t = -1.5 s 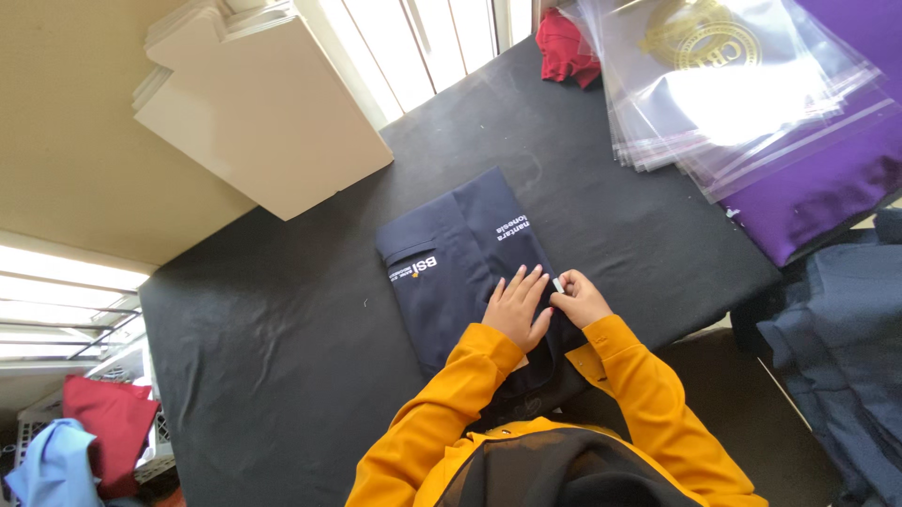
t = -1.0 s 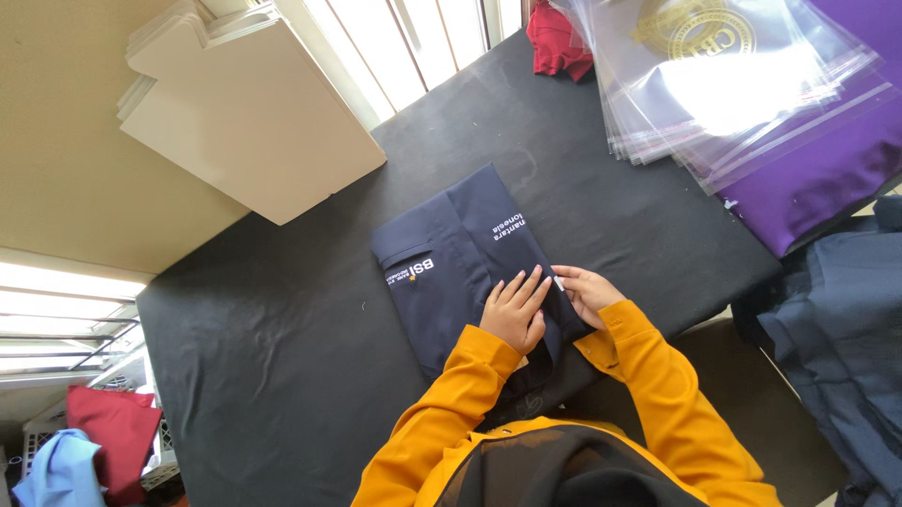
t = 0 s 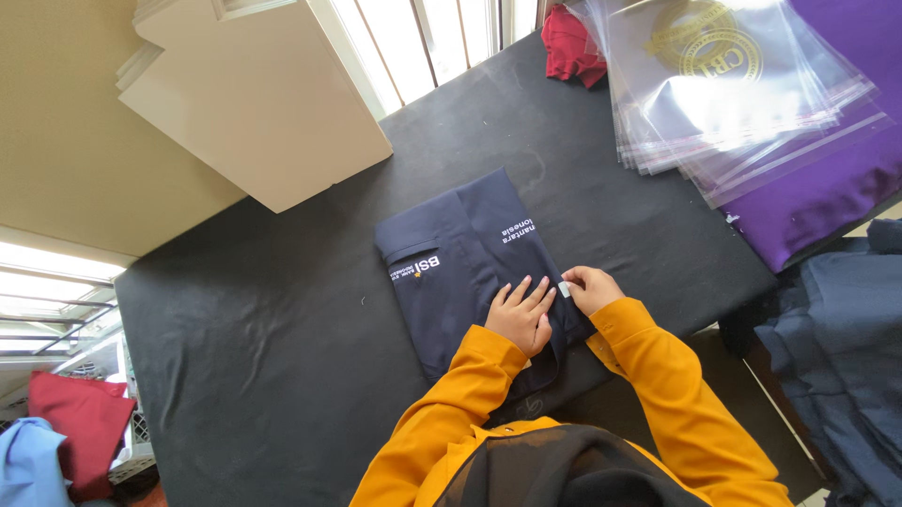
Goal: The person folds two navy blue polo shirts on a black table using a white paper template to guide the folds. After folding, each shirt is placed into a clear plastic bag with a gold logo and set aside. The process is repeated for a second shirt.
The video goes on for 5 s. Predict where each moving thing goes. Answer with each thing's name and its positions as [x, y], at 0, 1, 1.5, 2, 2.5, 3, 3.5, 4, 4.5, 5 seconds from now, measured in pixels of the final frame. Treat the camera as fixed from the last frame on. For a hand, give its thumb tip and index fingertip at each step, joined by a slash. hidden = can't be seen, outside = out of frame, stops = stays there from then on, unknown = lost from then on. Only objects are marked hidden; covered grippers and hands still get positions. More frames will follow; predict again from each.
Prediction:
small white sticker: [565, 289] [578, 285] [564, 288] [556, 274] [514, 256] [519, 263] [514, 253] stops
clear plastic bag with gold logo: [716, 63] [716, 63] [716, 63] [716, 63] [716, 63] [716, 63] [716, 63] [702, 50] [673, 43] [384, 289]
left hand: [543, 318]/[552, 290] [564, 337]/[570, 302] [568, 340]/[572, 299] [565, 334]/[568, 298] [522, 287]/[508, 252] [528, 292]/[504, 258] [452, 298]/[426, 268] [431, 331]/[407, 316] [431, 336]/[405, 327] [329, 334]/[304, 314]
right hand: [564, 281]/[561, 275] [590, 271]/[586, 271] [577, 288]/[574, 282] [571, 265]/[567, 258] [506, 254]/[519, 243] [524, 252]/[542, 236] [663, 170]/[680, 152] [674, 134]/[687, 120] [641, 119]/[652, 115] [365, 383]/[354, 357]

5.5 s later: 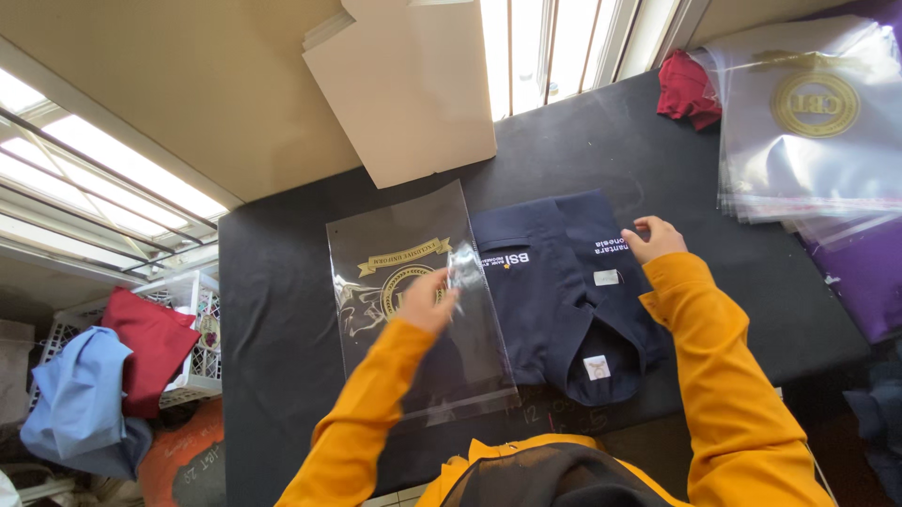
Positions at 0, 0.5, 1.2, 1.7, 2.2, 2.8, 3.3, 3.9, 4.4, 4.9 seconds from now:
navy polo shirt: [564, 296] [556, 296] [550, 293] [558, 311] [565, 287] [553, 332] [576, 334] [560, 340] [572, 329] [546, 315]
clear plastic bag with gold logo: [417, 303] [411, 301] [411, 301] [411, 301] [411, 301] [410, 282] [419, 256] [438, 244] [468, 227] [492, 229]
left hand: [454, 294]/[446, 268] [483, 275]/[458, 257] [498, 255]/[467, 230] [566, 270]/[513, 229] [454, 331]/[457, 307] [390, 392]/[407, 357] [436, 343]/[443, 323] [483, 323]/[472, 283] [558, 361]/[582, 330] [481, 268]/[512, 247]
right hand: [609, 230]/[624, 220] [599, 226]/[607, 223] [570, 240]/[578, 216] [534, 228]/[557, 225] [555, 215]/[571, 210] [531, 291]/[528, 277] [559, 298]/[553, 281] [508, 296]/[506, 278] [517, 266]/[521, 260] [521, 258]/[524, 241]

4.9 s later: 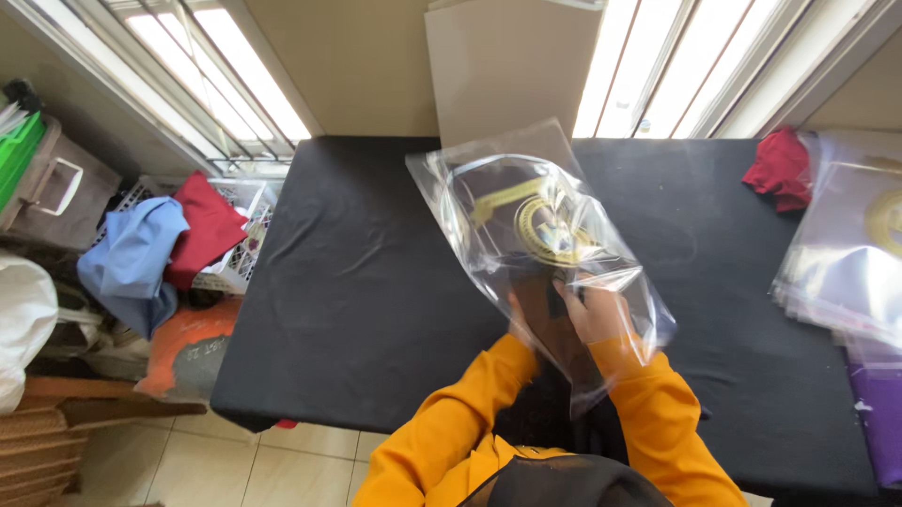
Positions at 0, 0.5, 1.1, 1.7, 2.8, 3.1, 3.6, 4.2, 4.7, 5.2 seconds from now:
navy polo shirt: [564, 345] [571, 336] [565, 344] [563, 356] [497, 288] [479, 283] [469, 291] [490, 232] [474, 265] [474, 265]
clear plastic bag with gold logo: [543, 246] [548, 277] [527, 302] [526, 312] [504, 288] [483, 282] [470, 289] [485, 231] [469, 272] [469, 279]
left hand: [517, 280]/[554, 272] [524, 312]/[542, 334] [460, 337]/[505, 327] [506, 367]/[501, 355] [488, 353]/[476, 340] [473, 347]/[462, 334] [450, 343]/[444, 332] [462, 338]/[474, 335] [398, 330]/[388, 305] [420, 348]/[439, 340]
right hand: [559, 284]/[568, 269] [568, 276]/[574, 263] [478, 349]/[477, 307] [633, 435]/[631, 425] [527, 344]/[543, 316] [528, 349]/[532, 325] [549, 304]/[553, 298] [485, 292]/[474, 257] [433, 371]/[432, 353] [477, 390]/[481, 370]

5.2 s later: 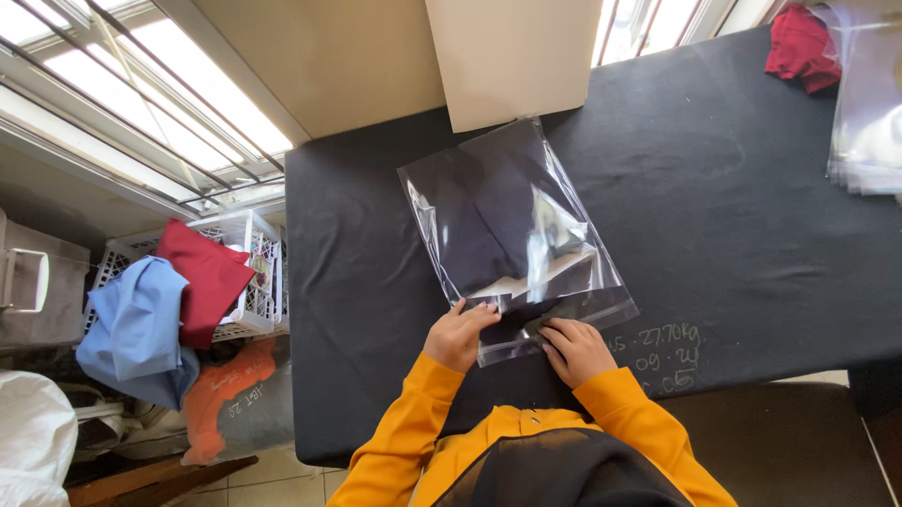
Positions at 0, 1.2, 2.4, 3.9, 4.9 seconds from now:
navy polo shirt: [507, 225] [505, 226] [505, 243] [516, 263] [515, 268]
clear plastic bag with gold logo: [513, 239] [512, 240] [505, 249] [512, 260] [512, 266]
left hand: [479, 325]/[498, 310] [516, 336]/[531, 305] [450, 329]/[451, 340] [491, 253]/[480, 224] [431, 252]/[428, 228]
right hand: [544, 348]/[541, 328] [843, 385]/[854, 374] [600, 301]/[607, 309] [498, 266]/[497, 243] [462, 279]/[453, 252]

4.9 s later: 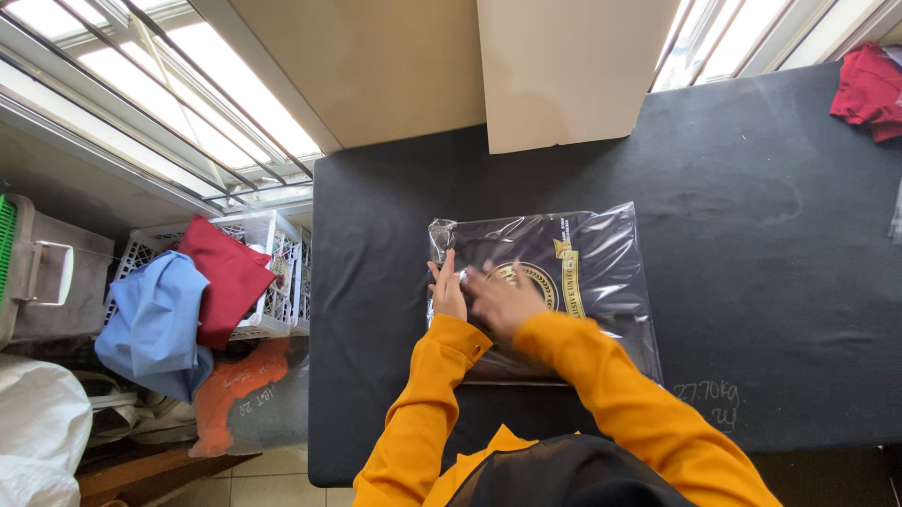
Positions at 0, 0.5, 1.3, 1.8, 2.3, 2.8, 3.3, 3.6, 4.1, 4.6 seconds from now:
navy polo shirt: [543, 296] [540, 300] [535, 285] [494, 298] [384, 348] outside outside outside outside outside
small white sticker: hidden [537, 337] [537, 337] [447, 305] [340, 428] outside outside outside outside outside
clear plastic bag with gold logo: [540, 293] [536, 297] [532, 282] [491, 292] [377, 345] outside outside outside outside outside
left hand: [456, 271]/[455, 245] [463, 312]/[424, 284] [511, 282]/[493, 248] [444, 305]/[402, 288] [361, 452]/[355, 453] outside outside outside outside outside
right hand: [488, 303]/[480, 274] [663, 313]/[681, 289] [532, 284]/[545, 249] [571, 286]/[591, 274] [467, 299]/[470, 292] outside outside outside outside outside

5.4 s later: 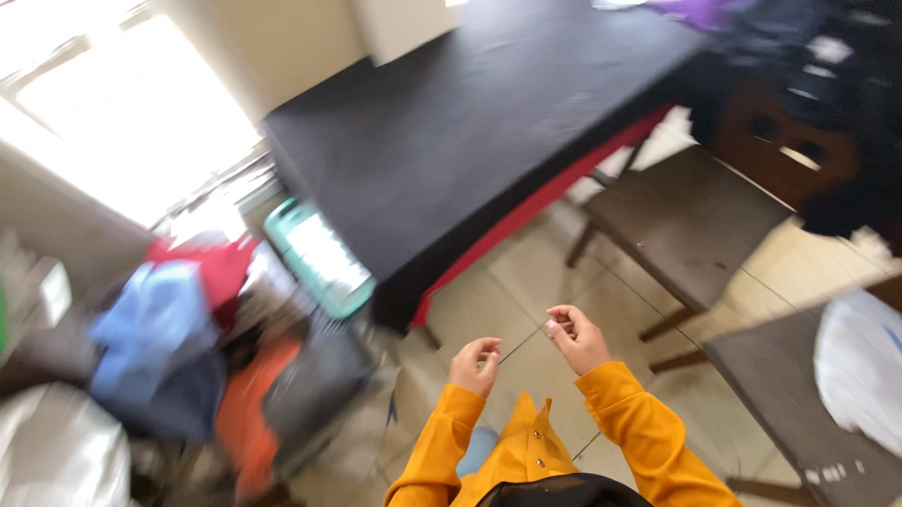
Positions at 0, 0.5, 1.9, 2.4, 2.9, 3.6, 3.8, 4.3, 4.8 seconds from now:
navy polo shirt: [803, 42] [803, 42] outside outside outside [472, 17] [461, 38] [471, 88] [482, 97]
left hand: [491, 355]/[495, 342] [576, 219]/[582, 213] outside unknown
right hand: [547, 321]/[547, 312] [696, 245]/[698, 240] outside outside [657, 61]/[658, 48] outside [379, 90]/[367, 88] [579, 111]/[603, 93] [613, 142]/[632, 131]

